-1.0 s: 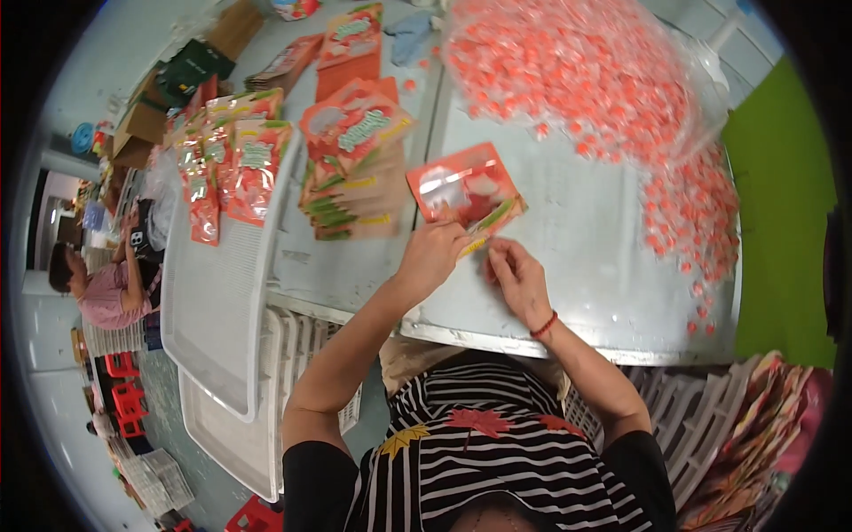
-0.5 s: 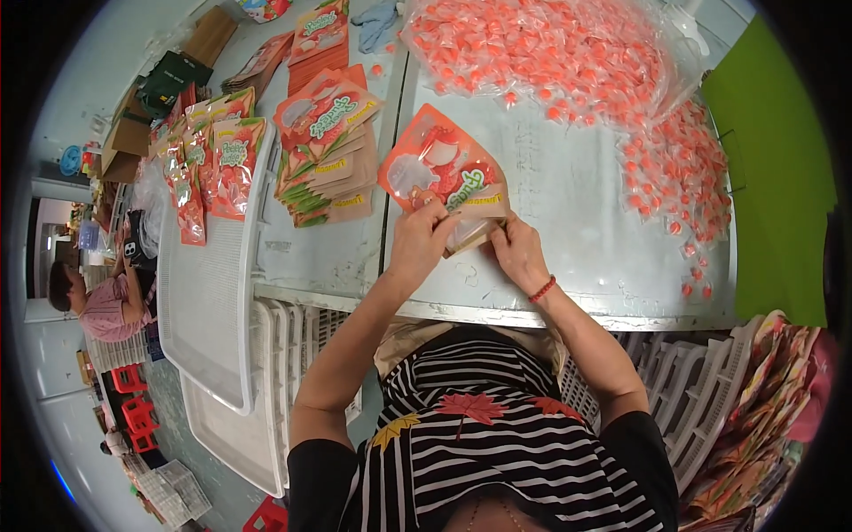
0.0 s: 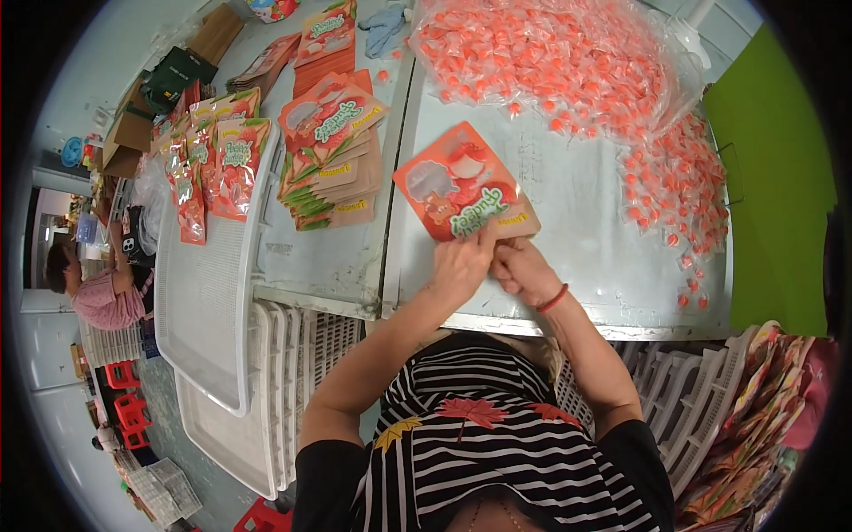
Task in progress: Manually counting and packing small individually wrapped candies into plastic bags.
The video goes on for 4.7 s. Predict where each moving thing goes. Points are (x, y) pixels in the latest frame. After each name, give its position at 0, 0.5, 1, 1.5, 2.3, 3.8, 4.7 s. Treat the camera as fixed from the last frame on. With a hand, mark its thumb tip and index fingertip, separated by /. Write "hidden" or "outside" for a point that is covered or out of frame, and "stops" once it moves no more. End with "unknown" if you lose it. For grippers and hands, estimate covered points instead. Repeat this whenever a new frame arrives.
peach-print candy pouch: (465, 190) (498, 210) (451, 262) (444, 240) (385, 257) (345, 265) (347, 256)
bunch of wrapped red candies: hidden hidden hidden hidden (489, 81) (483, 190) (420, 250)
left hand: (483, 244)/(488, 214) (535, 279)/(541, 236) (505, 315)/(527, 255) (476, 256)/(491, 218) (421, 273)/(388, 220) (373, 267)/(336, 221) (371, 257)/(337, 213)
right hand: (500, 240)/(499, 234) (520, 197)/(490, 190) (473, 262)/(462, 237) (511, 249)/(497, 247) (467, 100)/(476, 79) (456, 211)/(459, 183) (559, 166)/(555, 150)

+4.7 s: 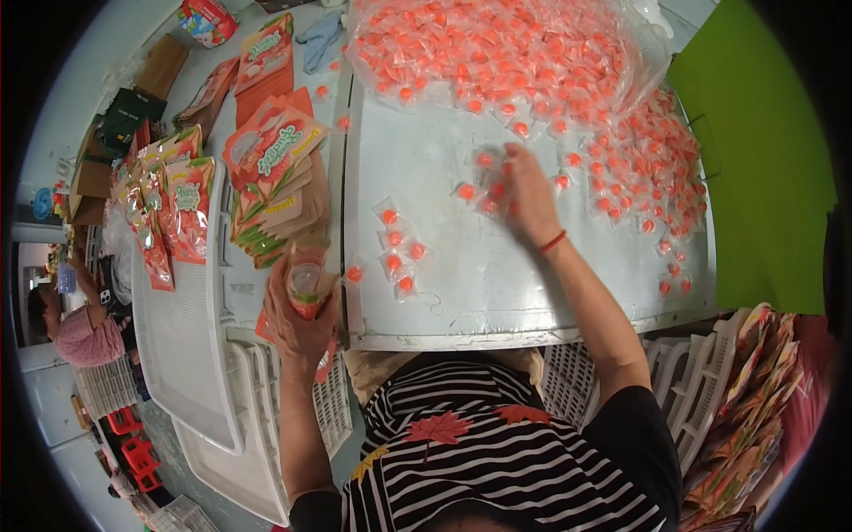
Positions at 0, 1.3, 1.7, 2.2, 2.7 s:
bunch of wrapped red candies: (491, 186) (423, 244) stops
bunch of wrapped red candies: hidden (530, 110) (488, 149) (487, 154) (482, 165)
right hand: (518, 166)/(513, 148) (514, 111)/(526, 93) (514, 154)/(510, 136) (528, 121)/(514, 118) (510, 132)/(490, 127)

